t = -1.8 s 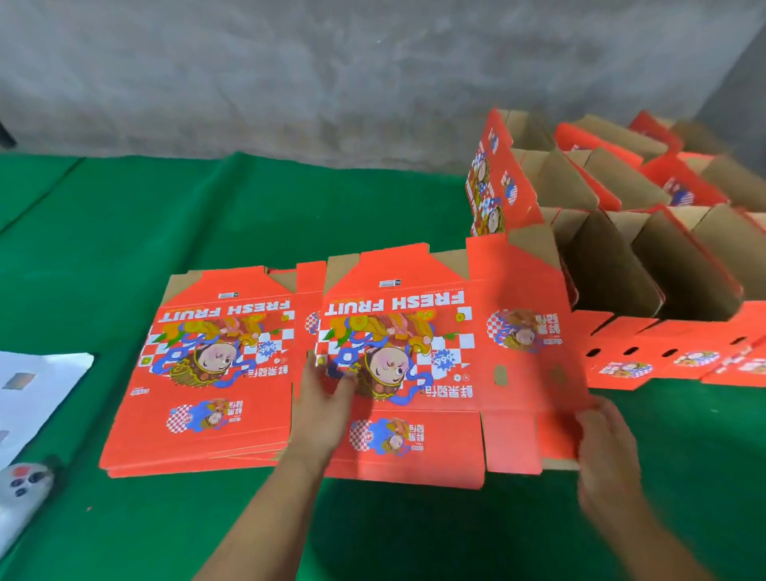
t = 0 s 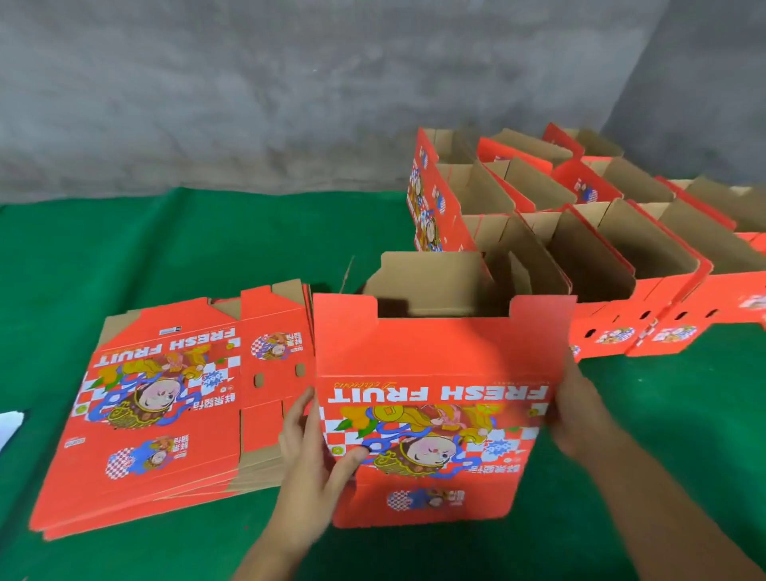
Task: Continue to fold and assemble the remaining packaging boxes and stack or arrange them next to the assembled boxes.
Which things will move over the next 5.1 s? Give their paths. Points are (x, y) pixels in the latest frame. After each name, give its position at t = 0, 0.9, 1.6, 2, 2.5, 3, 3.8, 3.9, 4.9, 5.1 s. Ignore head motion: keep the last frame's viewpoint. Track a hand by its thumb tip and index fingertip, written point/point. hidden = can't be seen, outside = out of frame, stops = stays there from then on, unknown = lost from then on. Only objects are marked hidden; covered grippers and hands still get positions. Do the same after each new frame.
red fresh fruit cardboard box: (437, 395) (416, 387) (406, 391) (410, 393) (409, 398) (420, 401) (431, 431) (430, 437) (430, 389) (426, 364)
left hand: (364, 446)/(331, 393) (366, 349)/(350, 284) (323, 351)/(297, 330) (345, 363)/(319, 296) (348, 314)/(341, 321) (381, 316)/(393, 287) (410, 402)/(391, 343) (412, 395)/(390, 344) (325, 367)/(323, 343) (343, 389)/(342, 375)
right hand: (550, 335)/(510, 343) (483, 350)/(502, 319) (517, 345)/(526, 351) (507, 372)/(576, 313) (521, 397)/(506, 326) (535, 412)/(512, 349) (459, 395)/(496, 353) (456, 393)/(489, 355) (565, 398)/(493, 391) (536, 402)/(506, 346)

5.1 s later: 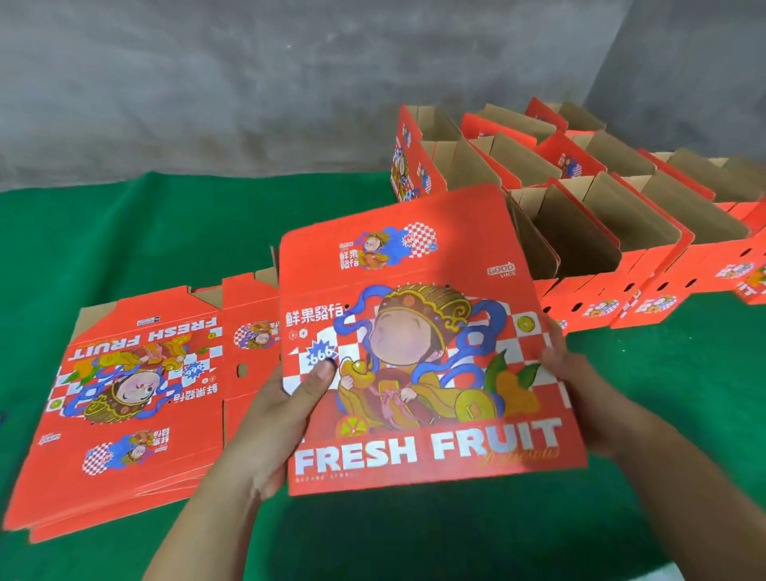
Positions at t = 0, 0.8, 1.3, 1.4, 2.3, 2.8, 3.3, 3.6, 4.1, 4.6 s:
red fresh fruit cardboard box: (421, 341) outside outside outside outside (751, 218) (754, 223) (754, 223) hidden hidden
red fresh fruit cardboard box: (150, 393) (150, 393) (150, 393) (150, 393) (150, 393) (150, 393) (150, 393) (150, 393) (150, 393) (221, 378)
left hand: (335, 373)/(334, 359) (639, 396)/(567, 320) outside outside (765, 316)/(744, 288) (720, 275)/(706, 279) (641, 297)/(659, 296) (523, 320)/(530, 310) (312, 371)/(316, 356) (337, 465)/(332, 415)
right hand: (533, 374)/(498, 322) outside outside outside (740, 300)/outside (693, 280)/(723, 278) (630, 307)/(632, 293) (518, 330)/(512, 310) (305, 375)/(302, 355) (353, 403)/(359, 398)

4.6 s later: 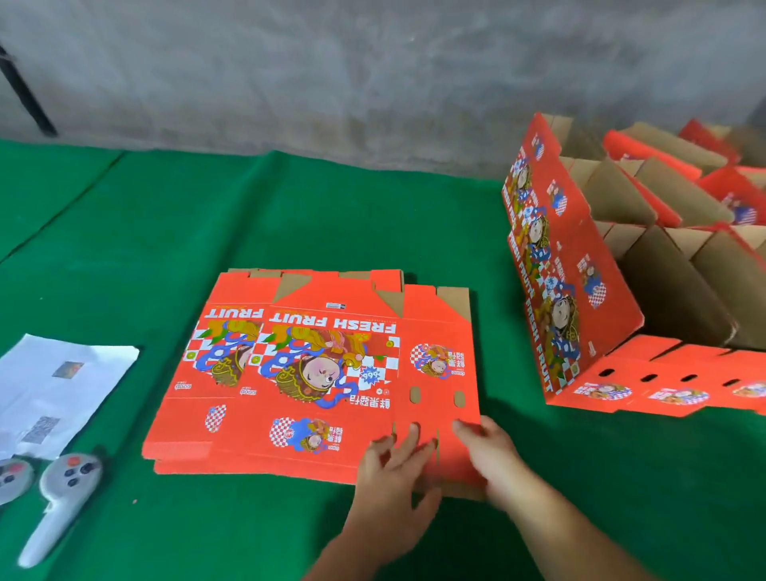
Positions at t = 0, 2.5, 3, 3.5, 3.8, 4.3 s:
red fresh fruit cardboard box: (353, 377) (478, 375) (501, 390) (579, 441) (610, 459) (578, 448)
left hand: (437, 489)/(434, 434) (457, 447)/(458, 421) (447, 431)/(431, 403) (507, 470)/(410, 381) (542, 416)/(433, 334) (443, 351)/(443, 337)
right hand: (452, 425)/(456, 420) (610, 364)/(628, 336) (683, 318)/(634, 307) (705, 393)/(684, 347) (683, 434)/(738, 365) (719, 402)/(728, 382)

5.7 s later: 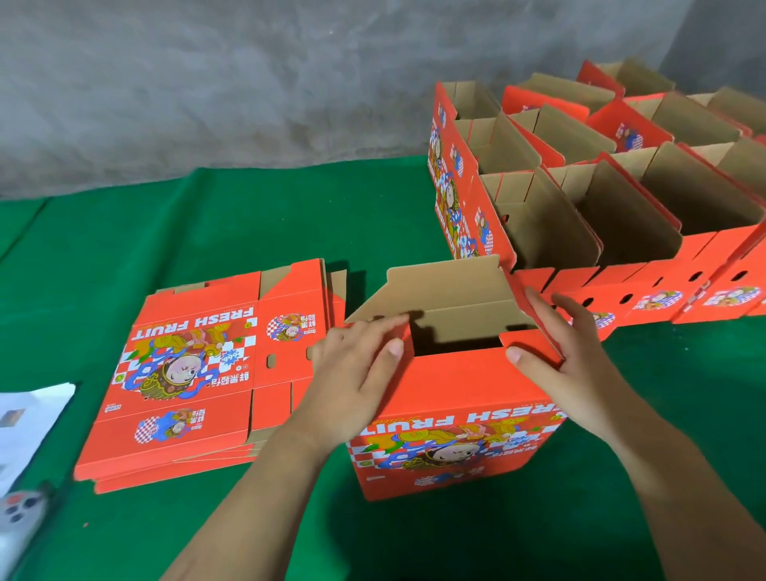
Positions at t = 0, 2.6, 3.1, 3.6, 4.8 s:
red fresh fruit cardboard box: (452, 383) (458, 380) (621, 386) (763, 391) outside
left hand: (397, 344)/(409, 319) (343, 361)/(339, 280) unknown
right hand: (512, 350)/(529, 289) (561, 297)/(514, 322) unknown

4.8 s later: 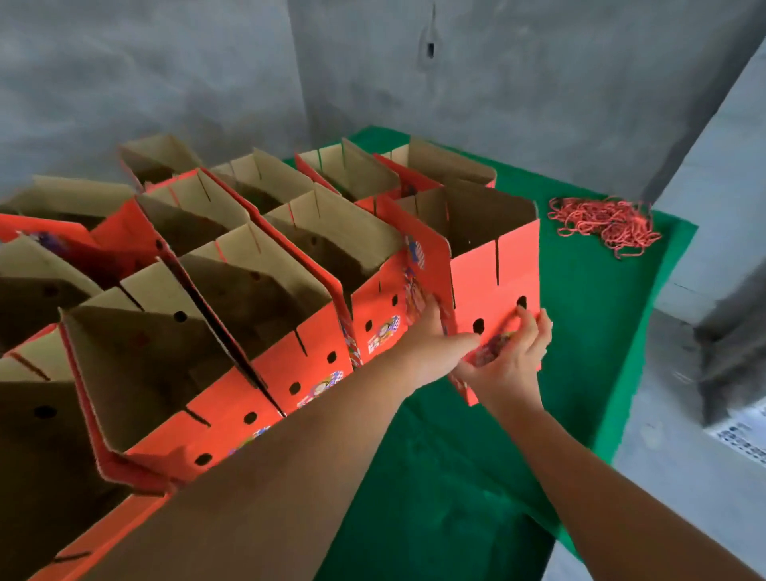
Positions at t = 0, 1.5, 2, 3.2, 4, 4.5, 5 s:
red fresh fruit cardboard box: (473, 276) (421, 271) stops
left hand: (480, 339)/(444, 294) outside unknown
right hand: (450, 361)/(514, 315) outside unknown

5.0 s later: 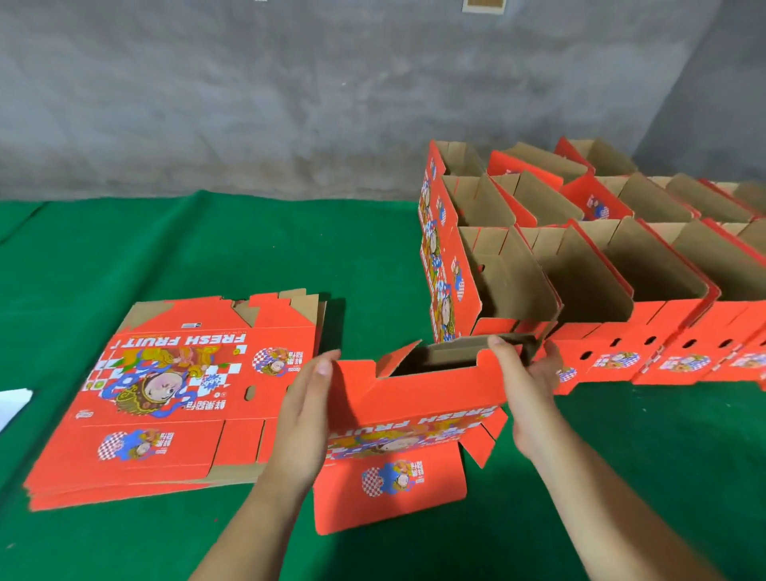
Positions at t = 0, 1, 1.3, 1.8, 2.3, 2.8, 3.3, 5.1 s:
red fresh fruit cardboard box: (407, 419) (418, 421) (434, 398) (414, 413) (419, 416) (423, 429) (429, 434) (416, 407)
left hand: (334, 357)/(343, 350) (305, 352)/(314, 335) (321, 367)/(281, 308) (311, 387)/(268, 315) (352, 412)/(373, 403) (357, 374)/(334, 318) (382, 370)/(374, 367) (328, 441)/(315, 401)
right hand: (491, 339)/(539, 337) (543, 366)/(534, 365) (537, 354)/(559, 327) (462, 398)/(461, 366) (424, 403)/(423, 363) (491, 424)/(494, 380) (497, 363)/(499, 369) (429, 509)/(472, 404)

